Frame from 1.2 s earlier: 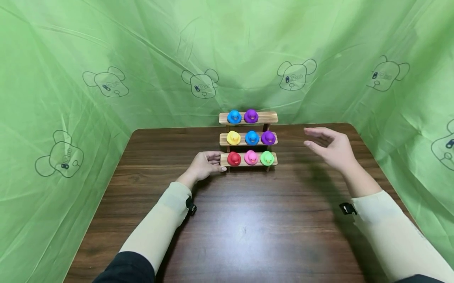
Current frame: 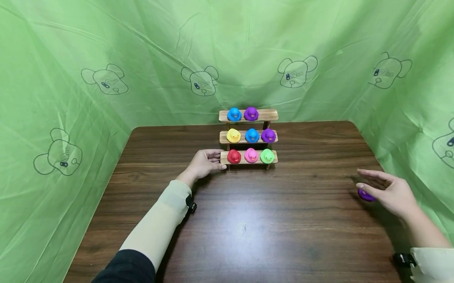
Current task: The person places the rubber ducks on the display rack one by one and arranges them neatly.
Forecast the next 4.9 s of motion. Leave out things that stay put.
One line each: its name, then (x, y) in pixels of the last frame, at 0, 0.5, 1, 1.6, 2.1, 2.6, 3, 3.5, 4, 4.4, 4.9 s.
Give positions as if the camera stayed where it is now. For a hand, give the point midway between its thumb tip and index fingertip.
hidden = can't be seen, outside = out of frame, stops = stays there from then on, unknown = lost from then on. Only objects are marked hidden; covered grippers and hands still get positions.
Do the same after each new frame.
purple rubber duck: (366, 193) (366, 193) (368, 192) (369, 189) (367, 183) (350, 166) (332, 151) (310, 131) (289, 121) (278, 115) (271, 113)
right hand: (361, 179) (367, 189) (370, 192) (369, 191) (368, 184) (352, 167) (333, 151) (310, 132) (289, 121) (278, 114) (270, 111)

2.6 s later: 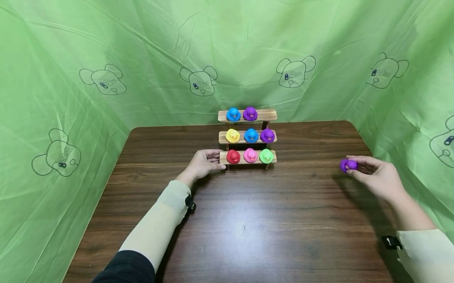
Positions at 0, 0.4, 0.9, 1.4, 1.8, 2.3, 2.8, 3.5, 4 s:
purple rubber duck: (348, 165) (330, 150) (309, 131) (288, 121) (277, 115) (269, 113) stops
right hand: (350, 166) (331, 150) (308, 132) (288, 121) (277, 114) (269, 111) (267, 111) (284, 114) (296, 134)

